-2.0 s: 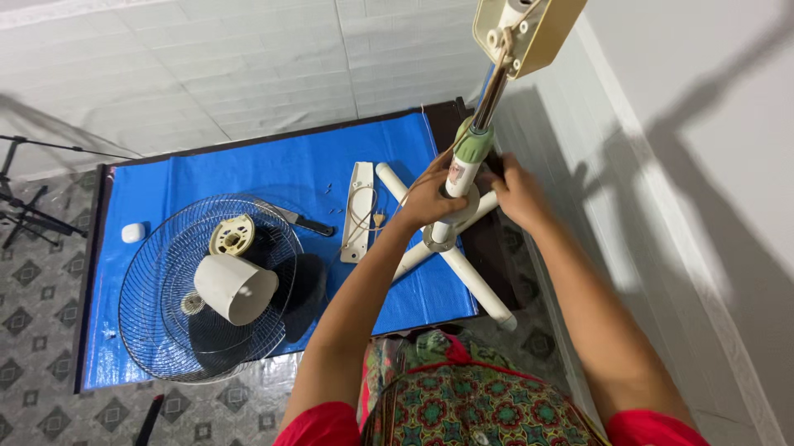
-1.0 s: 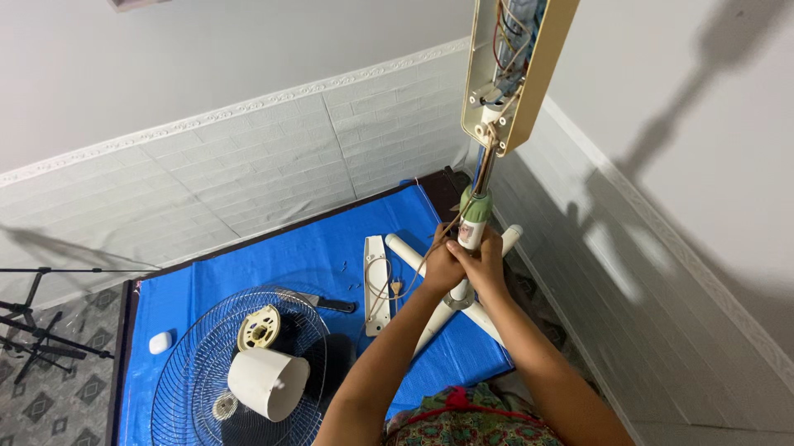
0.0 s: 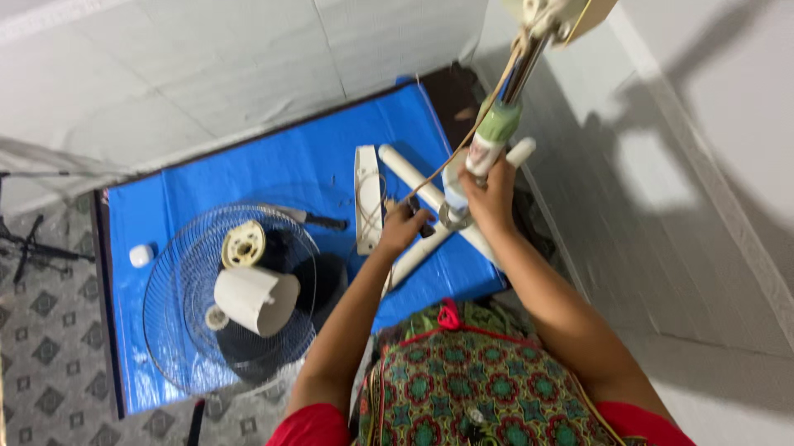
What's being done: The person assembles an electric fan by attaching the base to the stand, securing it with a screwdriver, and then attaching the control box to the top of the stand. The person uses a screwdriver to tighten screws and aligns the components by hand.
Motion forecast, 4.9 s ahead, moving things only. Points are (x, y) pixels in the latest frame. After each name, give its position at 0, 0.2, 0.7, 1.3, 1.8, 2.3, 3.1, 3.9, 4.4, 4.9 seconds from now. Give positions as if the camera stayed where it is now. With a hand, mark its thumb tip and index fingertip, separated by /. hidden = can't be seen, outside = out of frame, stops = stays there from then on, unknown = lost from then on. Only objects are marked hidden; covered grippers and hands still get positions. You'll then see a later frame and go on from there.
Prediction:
white fan stand with cross base: (484, 155) (484, 152) (480, 149) (473, 152) (472, 154) (476, 157) (474, 161) stops
black T-handle screwdriver: (421, 219) (420, 222) (428, 213) (437, 221) (432, 210) (434, 200) (438, 219) (431, 234) (413, 228) (406, 231)
left hand: (427, 213)/(428, 220) (429, 219)/(417, 223) (423, 224)/(421, 215) (422, 226)/(428, 222) (424, 220)/(424, 217) (438, 214)/(435, 216) (429, 230)/(438, 226) (434, 235)/(426, 232) (412, 230)/(405, 221) (443, 232)/(434, 232)

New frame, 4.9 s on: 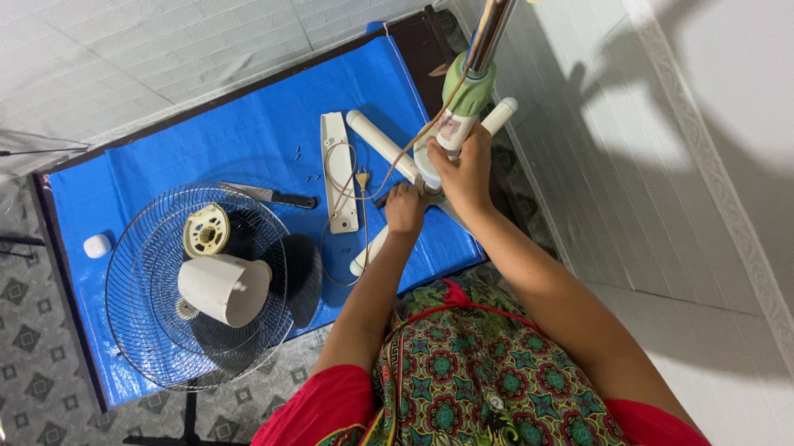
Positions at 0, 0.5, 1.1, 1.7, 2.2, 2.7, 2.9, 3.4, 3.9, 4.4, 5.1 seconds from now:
black T-handle screwdriver: (387, 198) (389, 194) (394, 191) (400, 188) (411, 181) (415, 181) (423, 186) (411, 173) (429, 195) (417, 195) (415, 187)
left hand: (427, 196)/(418, 196) (418, 197)/(419, 194) (387, 193)/(380, 183) (403, 196)/(394, 188) (411, 190)/(404, 182) (413, 189)/(407, 184) (414, 189)/(416, 184) (405, 184)/(406, 176) (418, 196)/(429, 189) (405, 192)/(418, 178) (416, 182)/(397, 153)

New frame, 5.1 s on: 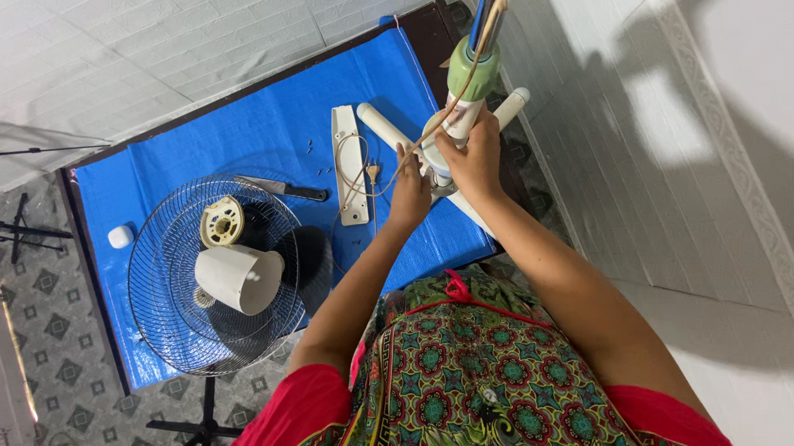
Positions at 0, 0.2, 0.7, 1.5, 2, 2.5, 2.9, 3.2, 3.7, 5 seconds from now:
white fan stand with cross base: (462, 116) (460, 117) (460, 116) (463, 107) (454, 104) (459, 99) (476, 102) (485, 84) stops
black T-handle screwdriver: (426, 180) (425, 178) hidden hidden hidden hidden hidden hidden (461, 158) (468, 143)
round white base cover: (444, 141) (444, 141) (444, 141) (450, 141) (449, 143) (458, 136) (469, 127) (488, 102) (475, 102) (476, 79)
left hand: (426, 174)/(408, 146) (425, 178)/(407, 154) (415, 178)/(422, 173) (416, 176)/(412, 141) (466, 181)/(427, 103) (460, 171)/(439, 107) (473, 163)/(458, 98) (479, 166)/(449, 78) (461, 106)/(459, 125) (458, 94)/(474, 99)
right hand: (436, 134)/(448, 111) (436, 135)/(447, 109) (434, 134)/(446, 115) (438, 129)/(450, 101) (438, 132)/(442, 84) (454, 138)/(454, 90) (462, 155)/(469, 91) (473, 135)/(515, 48) (464, 136)/(507, 50) (466, 161)/(501, 98)

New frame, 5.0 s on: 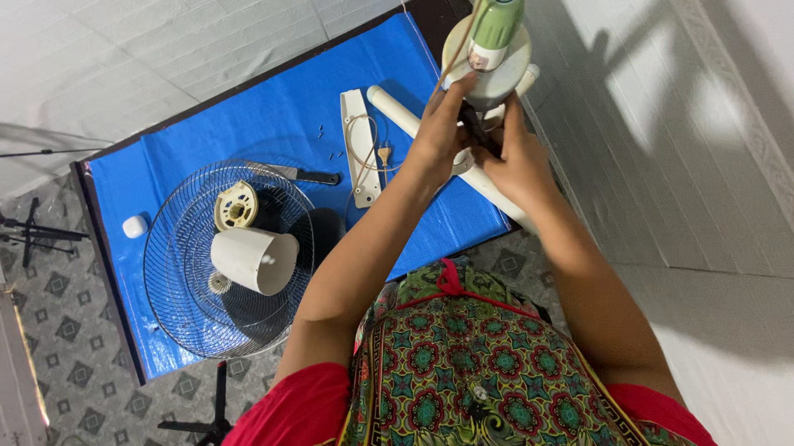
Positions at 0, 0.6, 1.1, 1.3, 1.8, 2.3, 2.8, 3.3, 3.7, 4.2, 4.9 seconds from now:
white fan stand with cross base: (486, 56) (486, 56) (506, 71) (508, 71) (512, 75) (513, 78) (510, 84) (512, 91) stops
black T-handle screwdriver: (478, 130) (495, 166) (474, 175) hidden hidden hidden hidden (461, 179) (481, 172) (473, 177) (454, 180)
round white base cover: (486, 62) (497, 69) (507, 75) (508, 77) (511, 81) (511, 81) (509, 92) (514, 98) stops
left hand: (468, 78)/(484, 84) (485, 93)/(470, 108) (488, 98)/(488, 105) (487, 101)/(490, 103) (490, 105)/(490, 111) (490, 110)/(489, 106) (495, 143)/(483, 74) (493, 143)/(489, 83) (495, 140)/(494, 93) (494, 135)/(492, 102) (492, 137)/(493, 101)
right hand: (476, 149)/(512, 82) (493, 176)/(492, 161) (482, 174)/(476, 170) (477, 176)/(477, 177) (477, 176)/(475, 176) (475, 173)/(468, 171) (451, 167)/(458, 142) (454, 174)/(455, 189) (475, 179)/(478, 193) (479, 180)/(480, 180) (459, 169)/(462, 162)

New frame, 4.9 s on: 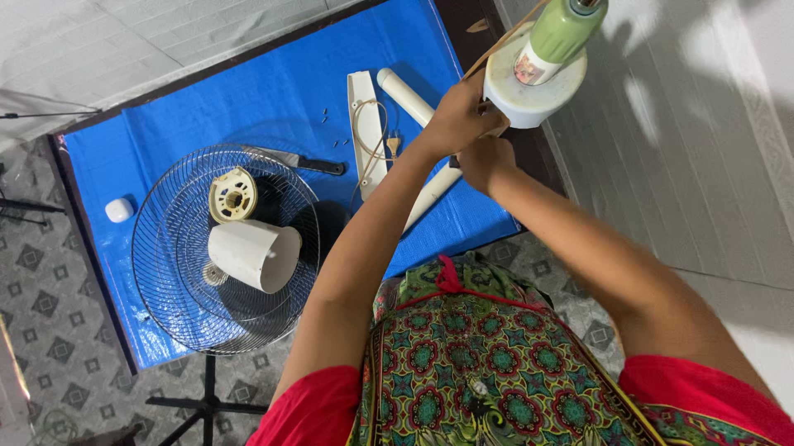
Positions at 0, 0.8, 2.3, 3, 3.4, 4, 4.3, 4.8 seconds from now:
black T-handle screwdriver: (457, 162) (465, 156) (469, 151) (466, 150) (464, 150) (451, 155) (455, 156) (460, 158)
left hand: (503, 119)/(507, 80) (505, 123)/(507, 67) (503, 108)/(505, 62) (502, 110)/(504, 72) (498, 112)/(502, 76) (502, 112)/(504, 73) (502, 116)/(504, 65) (505, 119)/(508, 66)
right hand: (463, 150)/(465, 144) (459, 159)/(466, 161) (475, 157)/(483, 156) (473, 158)/(482, 155) (469, 159)/(479, 154) (459, 145)/(463, 145) (449, 146)/(457, 124) (448, 157)/(467, 138)

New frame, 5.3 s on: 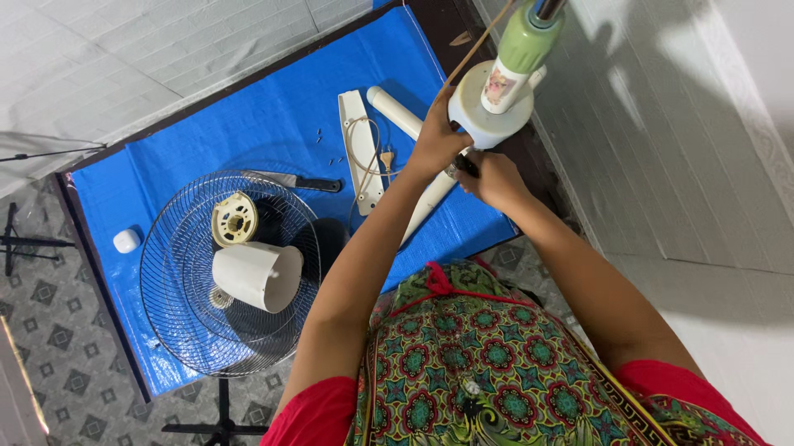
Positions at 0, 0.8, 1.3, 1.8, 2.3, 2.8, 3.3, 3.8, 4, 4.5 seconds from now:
white fan stand with cross base: (502, 88) (467, 91) (458, 99) (470, 103) (496, 74) stops
black T-handle screwdriver: (468, 166) (549, 204) (511, 196) (475, 187) (483, 164) (487, 120) (495, 111) (456, 129) (436, 188) (453, 234)
round white base cover: (491, 104) (452, 144) (446, 150) (452, 151) (459, 112) (457, 51) (470, 51) (489, 59) (505, 43) (506, 54)
left hand: (477, 134)/(463, 82) (439, 165)/(433, 149) (434, 171)/(422, 152) (442, 176)/(429, 150) (450, 147)/(425, 97) (457, 104)/(422, 58) (450, 113)/(433, 76) (453, 123)/(473, 124) (410, 154)/(427, 165) (471, 274)/(467, 232)
right hand: (457, 173)/(466, 173) (538, 198)/(550, 212) (503, 190)/(509, 194) (473, 177)/(466, 165) (484, 146)/(478, 125) (492, 105)/(487, 47) (508, 85)/(493, 69) (519, 74)/(498, 77) (539, 61)/(511, 60) (537, 75)/(516, 60)

